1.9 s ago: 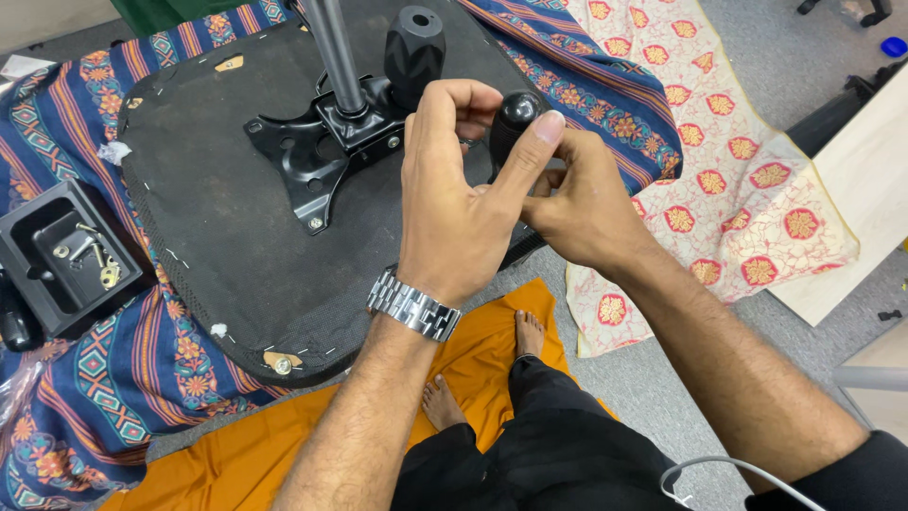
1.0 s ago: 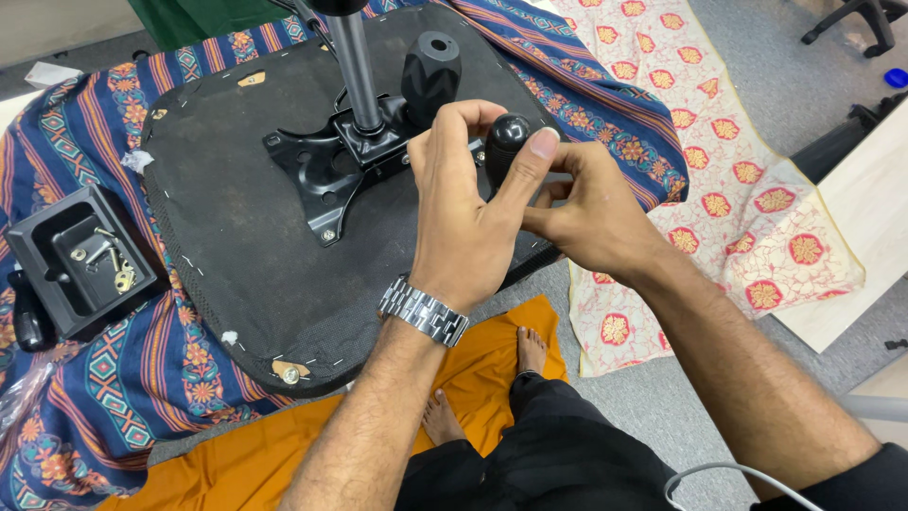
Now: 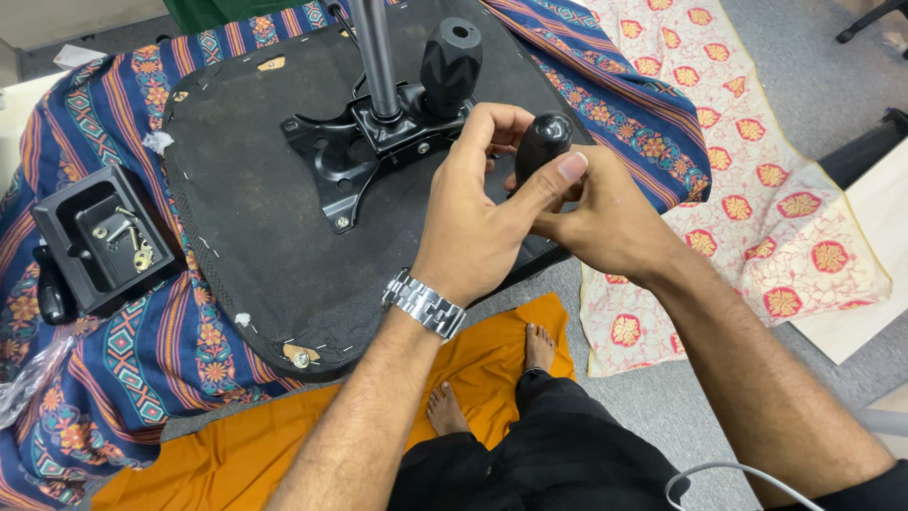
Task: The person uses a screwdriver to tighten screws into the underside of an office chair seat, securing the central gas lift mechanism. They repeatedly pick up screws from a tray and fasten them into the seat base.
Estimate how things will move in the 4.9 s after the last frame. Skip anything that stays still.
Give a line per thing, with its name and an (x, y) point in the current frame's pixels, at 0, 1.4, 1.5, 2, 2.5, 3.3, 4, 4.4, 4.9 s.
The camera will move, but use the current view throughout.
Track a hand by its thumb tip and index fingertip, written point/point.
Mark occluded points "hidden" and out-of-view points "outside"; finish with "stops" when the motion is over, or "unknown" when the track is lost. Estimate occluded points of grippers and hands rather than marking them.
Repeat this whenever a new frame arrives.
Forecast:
black-handled screwdriver: (539, 156) (516, 175) (518, 171) (528, 170) (542, 158) (518, 176) (503, 161) (505, 150) (520, 162)
left hand: (585, 158)/(548, 121) (535, 131)/(526, 105) (521, 132)/(532, 121) (550, 154)/(534, 103) (566, 167)/(540, 131) (515, 138)/(515, 104) (535, 167)/(507, 122) (529, 145)/(500, 113) (515, 172)/(512, 134)
right hand: (511, 209)/(515, 193) (498, 225)/(503, 202) (496, 222)/(499, 199) (501, 213)/(518, 204) (494, 214)/(516, 203) (501, 221)/(511, 208) (507, 215)/(516, 196) (507, 205)/(502, 185) (507, 193)/(498, 160)

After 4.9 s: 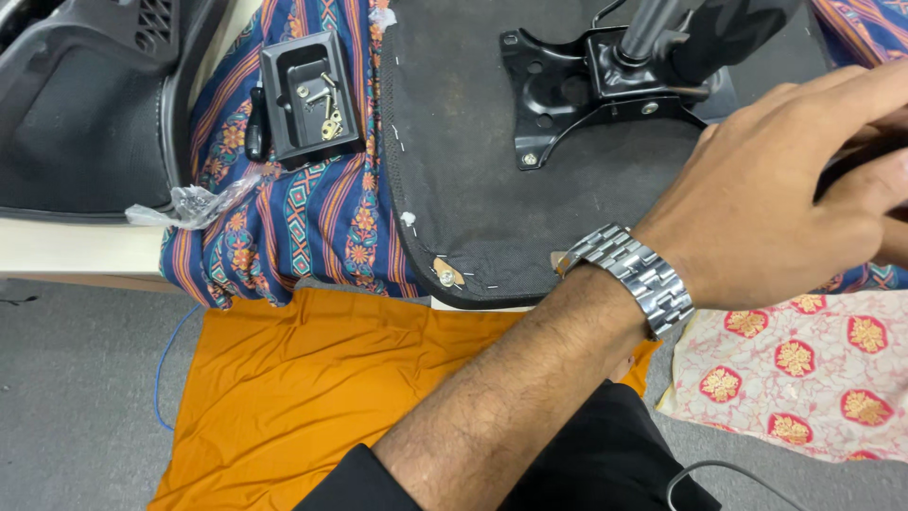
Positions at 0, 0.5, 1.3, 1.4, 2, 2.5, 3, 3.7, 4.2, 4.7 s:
black-handled screwdriver: (858, 163) (804, 187) (804, 229) (803, 233) (809, 227) (809, 224) (801, 221) (812, 220) (828, 218) (837, 182)
left hand: (892, 177)/outside (621, 217)/(614, 164) (576, 258)/(548, 153) (576, 259)/(548, 153) unknown
right hand: (781, 192)/(791, 147) (805, 190)/(805, 174) (818, 227)/(820, 231) (817, 227)/(818, 233) (830, 234)/(831, 249) (827, 209)/(830, 230) (805, 198)/(803, 231) unknown

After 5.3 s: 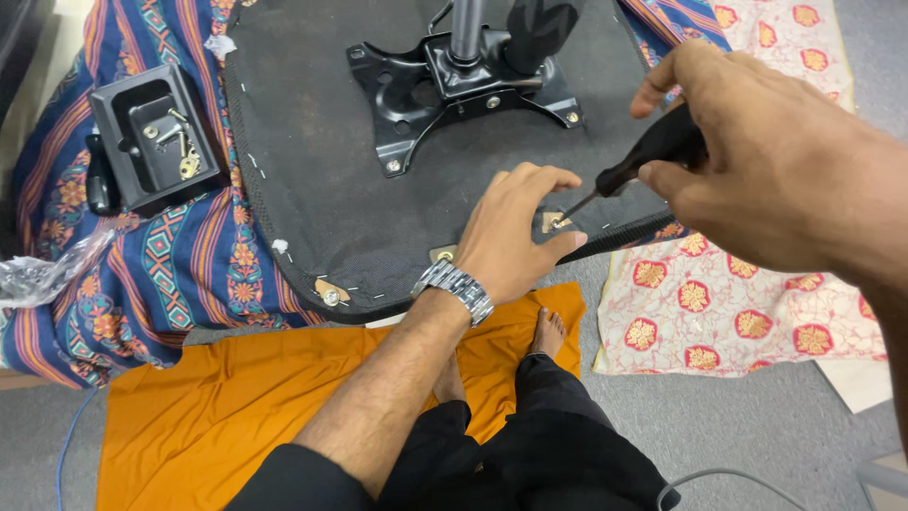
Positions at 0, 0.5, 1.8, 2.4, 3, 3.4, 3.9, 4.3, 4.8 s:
black-handled screwdriver: (636, 160) (625, 144) (614, 141) (610, 151) (622, 120) (623, 143) (629, 166) (620, 154) (634, 145)
left hand: (577, 241)/(571, 187) (592, 203)/(594, 187) (643, 56)/(673, 64) (653, 76)/(671, 73) (690, 117)/(676, 85) (644, 84)/(675, 69) (673, 120)/(660, 97) (682, 121)/(668, 85) (684, 109)/(683, 81)
right hand: (649, 173)/(664, 107) (653, 150)/(662, 70) (575, 181)/(592, 168) (566, 199)/(598, 185) (579, 196)/(613, 181) (579, 203)/(603, 187) (581, 210)/(598, 196) (585, 203)/(625, 197) (587, 194)/(611, 176)

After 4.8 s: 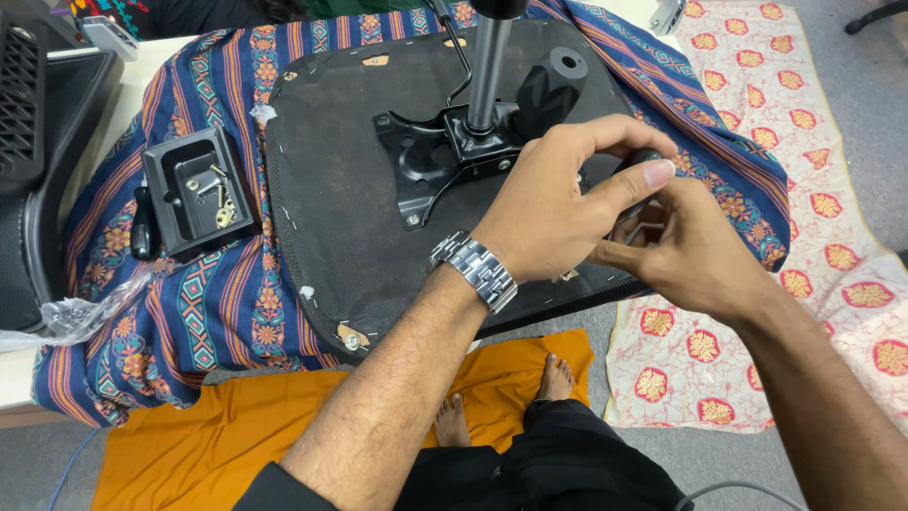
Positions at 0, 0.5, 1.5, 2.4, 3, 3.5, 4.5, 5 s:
black-handled screwdriver: (627, 202) (636, 210) (667, 215) (664, 225) (657, 232) (635, 228) (644, 226) (622, 229)
left hand: (667, 175)/(666, 150) (664, 183)/(666, 160) (566, 278)/(557, 274) (520, 298)/(509, 237) unknown
right hand: (587, 243)/(608, 227) (595, 246)/(610, 241) (665, 229)/(680, 168) (669, 219)/(709, 184) (663, 243)/(690, 193) (649, 246)/(648, 201) (636, 183)/(631, 179) (638, 195)/(647, 181)

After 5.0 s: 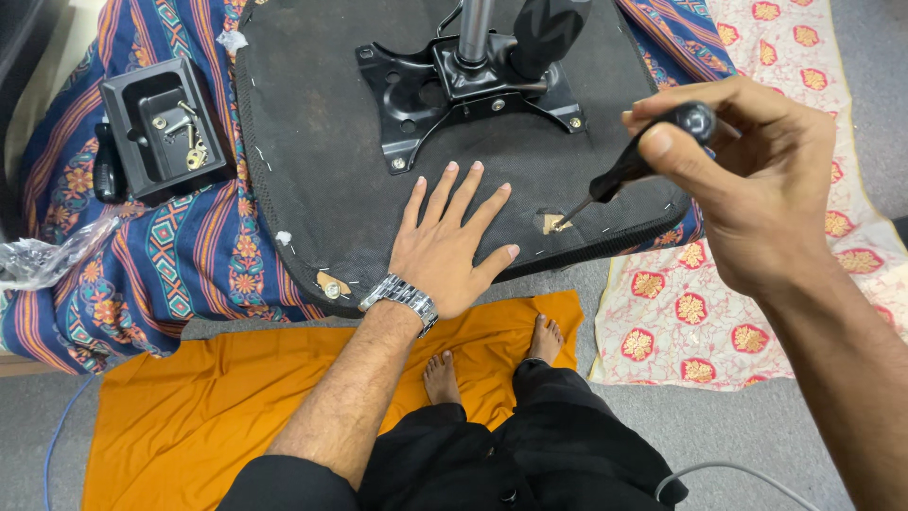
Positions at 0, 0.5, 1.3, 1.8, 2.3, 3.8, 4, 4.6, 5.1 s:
black-handled screwdriver: (629, 168) (638, 154) (613, 145) (630, 178) (624, 165) (620, 172) (613, 168) (574, 151) (603, 166)
brass screw: (556, 227) (549, 225) (546, 226) (546, 227) (538, 229) (542, 226) stops
left hand: (513, 252)/(503, 188) (444, 222)/(437, 205) (373, 238)/(346, 182) stops
right hand: (649, 128)/(659, 112) (706, 80)/(655, 84) (707, 75)/(630, 99) (633, 134)/(724, 132) (643, 66)/(632, 119) (640, 84)/(657, 143) (606, 100)/(633, 150) (576, 81)/(562, 99) (589, 162)/(609, 133)

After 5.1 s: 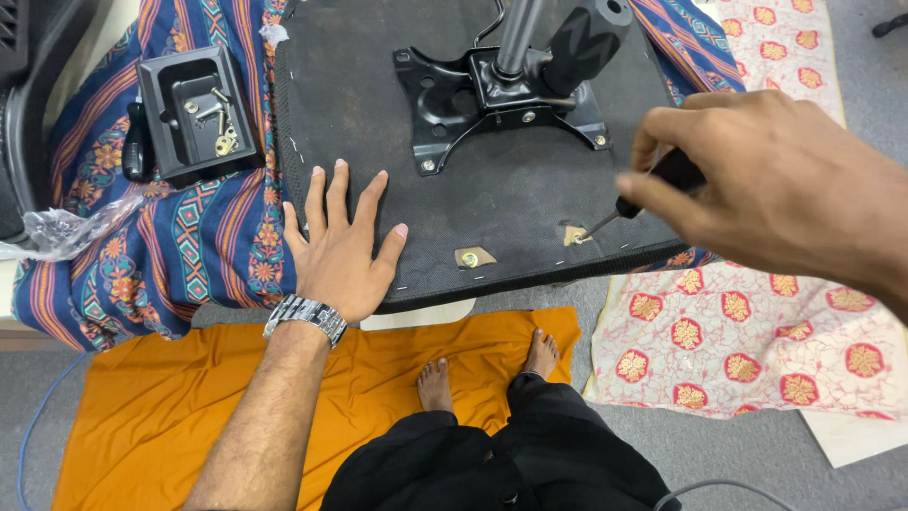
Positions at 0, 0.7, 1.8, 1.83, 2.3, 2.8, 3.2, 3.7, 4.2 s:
black-handled screwdriver: (650, 192) (668, 181) (659, 167) (659, 173) (663, 176) (665, 179) (659, 181) (651, 179) (634, 173)
right hand: (637, 186)/(658, 160) (682, 197)/(684, 125) (663, 172)/(681, 145) (666, 164)/(689, 144) (670, 196)/(660, 169) (688, 199)/(659, 172) (686, 202)/(650, 176) (673, 202)/(639, 183) (641, 190)/(639, 171)

